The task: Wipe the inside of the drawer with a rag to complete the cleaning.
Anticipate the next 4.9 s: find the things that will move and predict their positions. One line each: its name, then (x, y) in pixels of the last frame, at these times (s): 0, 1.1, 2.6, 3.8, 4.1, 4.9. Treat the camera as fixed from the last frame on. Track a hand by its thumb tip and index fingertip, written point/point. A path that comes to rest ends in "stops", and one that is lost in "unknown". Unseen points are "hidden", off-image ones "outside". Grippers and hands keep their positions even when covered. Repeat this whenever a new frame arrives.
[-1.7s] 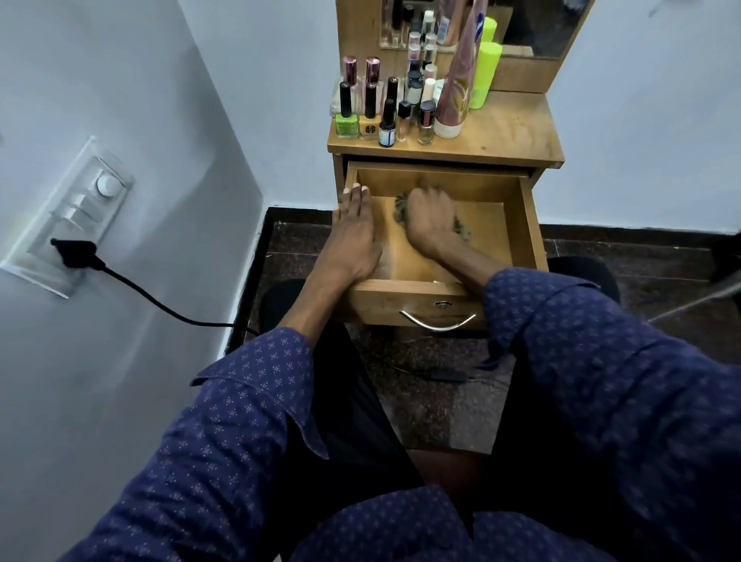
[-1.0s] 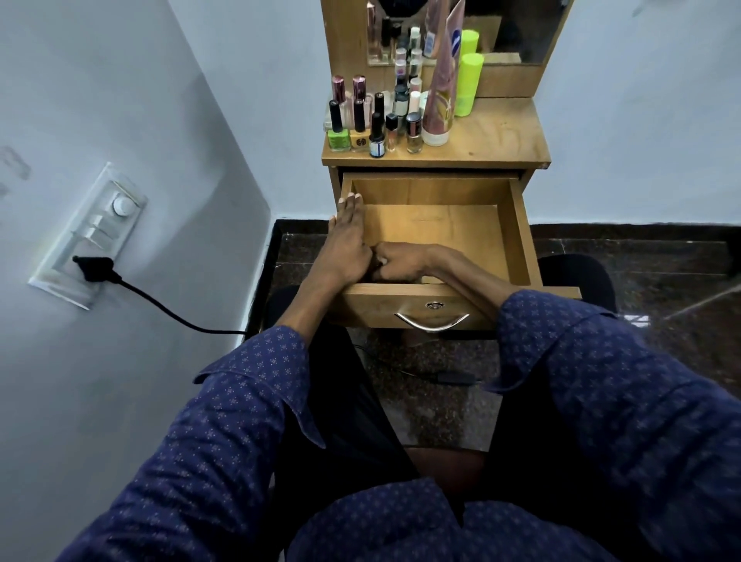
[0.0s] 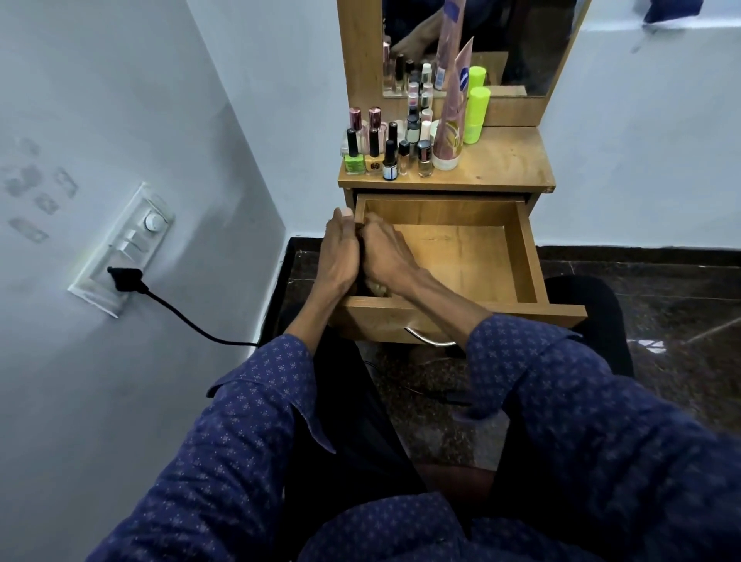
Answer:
green checked rag: (375, 279) (367, 201) (375, 212) (462, 240) (469, 222) (456, 223)
left hand: (347, 210)/(342, 209) (378, 246)/(358, 212) (371, 265)/(354, 217) (367, 266)/(356, 217) (368, 268)/(355, 218) (374, 273)/(355, 218)
right hand: (370, 250)/(361, 246) (363, 217)/(357, 214) (373, 215)/(367, 216) (472, 215)/(478, 208) (494, 207)/(481, 205) (470, 194)/(464, 202)

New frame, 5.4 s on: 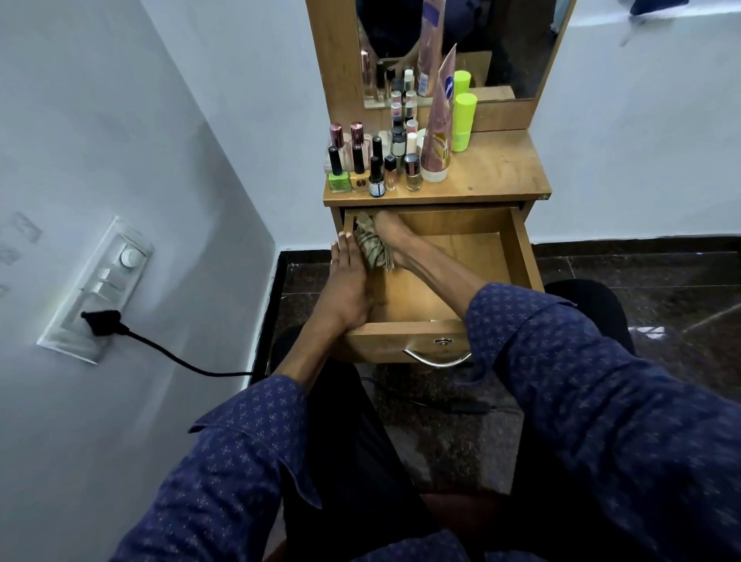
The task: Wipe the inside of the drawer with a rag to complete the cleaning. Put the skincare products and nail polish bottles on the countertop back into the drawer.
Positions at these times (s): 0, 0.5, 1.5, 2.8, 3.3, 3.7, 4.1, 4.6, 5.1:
green checked rag: (372, 241) (461, 243) (495, 197) (507, 151) stops
pink Vaseline lotion tube: (439, 120) (439, 120) (439, 120) (442, 114) (487, 179) (489, 263) (486, 275) (489, 270) (487, 265)
left hand: (365, 295)/(344, 236) (367, 289)/(347, 237) (487, 199)/(464, 171) (428, 187)/(438, 161) (490, 225)/(465, 205) (495, 275)/(476, 267) (468, 294)/(464, 270) (458, 296)/(472, 270) (461, 289)/(479, 256)
right hand: (384, 223)/(373, 231) (472, 216)/(457, 229) (524, 156)/(508, 149) (425, 142)/(450, 110) (470, 187)/(510, 173) (479, 244)/(515, 231) (479, 268)/(497, 259) (483, 266)/(506, 257) (478, 263)/(498, 262)

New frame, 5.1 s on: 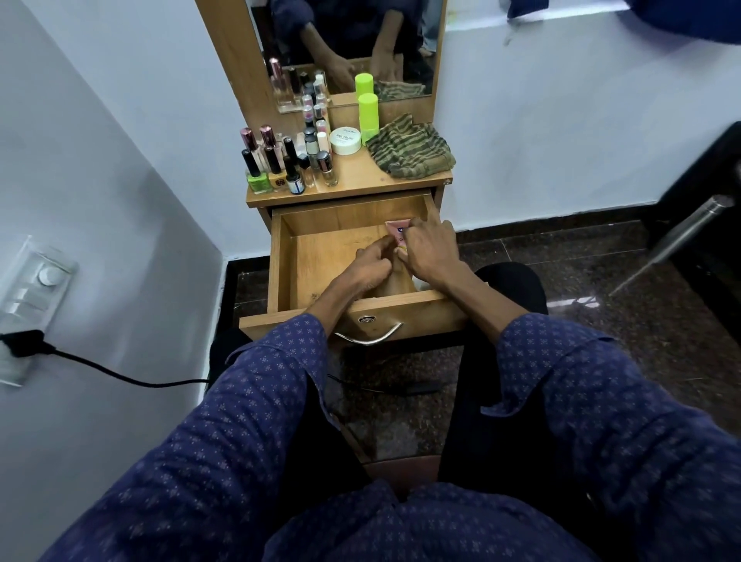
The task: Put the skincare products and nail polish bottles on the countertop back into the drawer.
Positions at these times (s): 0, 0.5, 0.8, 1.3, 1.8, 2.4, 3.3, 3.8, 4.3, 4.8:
clear plastic case of false nails: hidden hidden hidden (230, 155) (225, 149) (153, 197) (304, 236) (309, 241) (310, 247) (310, 248)
left hand: (383, 271)/(399, 240) (294, 178)/(302, 180) (201, 117)/(213, 131) (245, 153)/(246, 173) (233, 163)/(231, 177) (184, 229)/(193, 232) (291, 247)/(281, 236) (305, 265)/(288, 238) (302, 269)/(299, 254) (300, 262)/(297, 244)
right hand: (397, 245)/(415, 243) (308, 131)/(304, 132) (240, 73)/(263, 95) (199, 77)/(241, 97) (210, 65)/(244, 121) (228, 171)/(228, 184) (343, 234)/(345, 240) (338, 238)/(344, 244) (348, 255)/(344, 250) (339, 243)/(350, 247)

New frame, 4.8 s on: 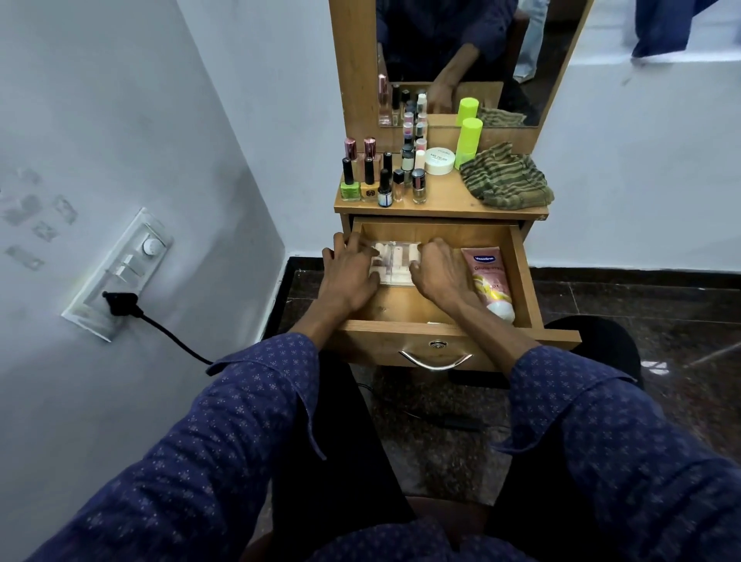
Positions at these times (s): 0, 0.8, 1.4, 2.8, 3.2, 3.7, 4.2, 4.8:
green nail polish bottle: (350, 185) (347, 174) (344, 187) (363, 279) (363, 283) stops
orange nail polish bottle: (369, 185) (367, 184) (366, 187) (379, 285) (373, 287) (374, 287) (373, 289) (374, 282)
left hand: (374, 273)/(372, 255) (356, 160)/(341, 155) (336, 180)/(331, 171) (367, 276)/(368, 257) (354, 283)/(366, 263) (357, 285)/(367, 259) (363, 288)/(367, 257) (386, 198)/(375, 174)
right hand: (416, 261)/(426, 267) (363, 159)/(369, 156) (363, 170)/(365, 160) (383, 275)/(380, 269) (378, 281)/(371, 271) (385, 304)/(382, 274) (380, 308)/(378, 274) (421, 199)/(421, 185)

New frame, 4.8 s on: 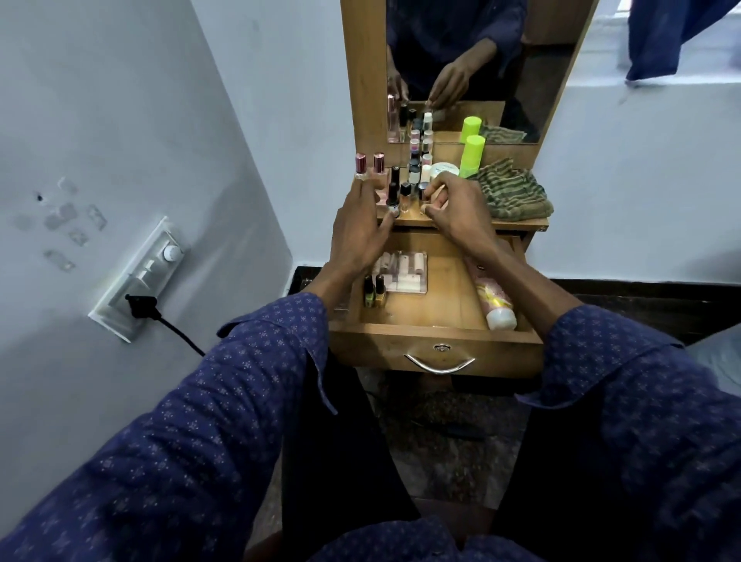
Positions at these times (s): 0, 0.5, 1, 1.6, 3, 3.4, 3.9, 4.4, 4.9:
brown polish bottle with metallic cap: (424, 197) (424, 197) (441, 191) (451, 195) (408, 297) (387, 306) stops
dark glitter nail polish bottle: (413, 175) (413, 175) hidden hidden (384, 305) (369, 303) stops
left hand: (394, 210)/(384, 187) (402, 191)/(389, 177) (415, 175)/(416, 162) (407, 173)/(414, 170) (387, 305)/(388, 295) (375, 309)/(373, 298) (372, 307)/(373, 296) (372, 306)/(372, 296) (387, 290)/(381, 281)
right hand: (427, 211)/(428, 197) (424, 199)/(425, 178) (440, 191)/(445, 181) (448, 195)/(456, 184) (403, 298)/(415, 288) (380, 307)/(392, 295) (384, 319)/(390, 304) (388, 316)/(390, 313) (408, 298)/(405, 296)

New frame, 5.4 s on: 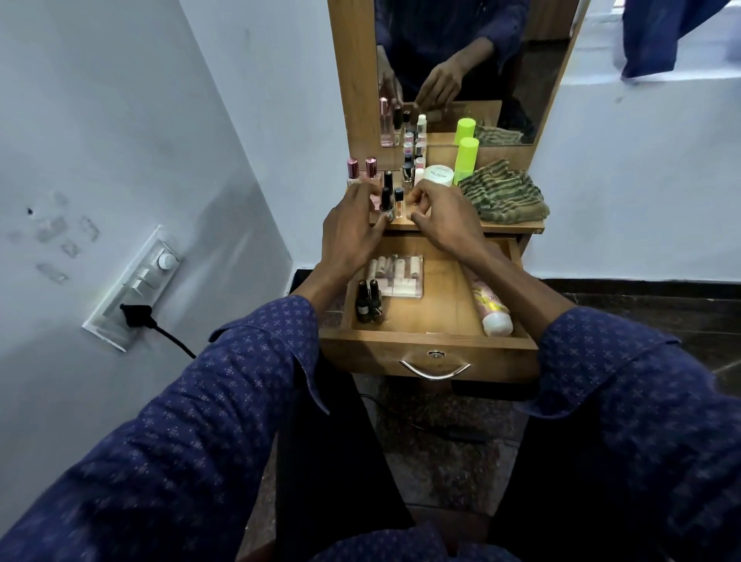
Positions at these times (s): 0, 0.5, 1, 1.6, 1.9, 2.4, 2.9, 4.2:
black nail polish bottle with white label: (386, 207) (384, 201) (386, 229) (392, 293) (397, 315) (407, 317) (427, 314) (427, 310)
small peach nail polish bottle: (399, 204) (398, 205) (407, 225) (407, 287) (412, 296) (420, 294) (441, 301) (442, 299)
left hand: (387, 211)/(379, 192) (389, 199)/(380, 185) (376, 224)/(383, 215) (387, 287)/(387, 279) (394, 315)/(397, 307) (405, 321)/(405, 313) (429, 314)/(426, 306) (405, 171)/(409, 162)
right hand: (413, 215)/(410, 204) (403, 201)/(403, 186) (411, 215)/(418, 207) (407, 283)/(412, 276) (411, 292)/(413, 283) (418, 293)/(421, 285) (439, 297)/(441, 286) (433, 185)/(435, 170)

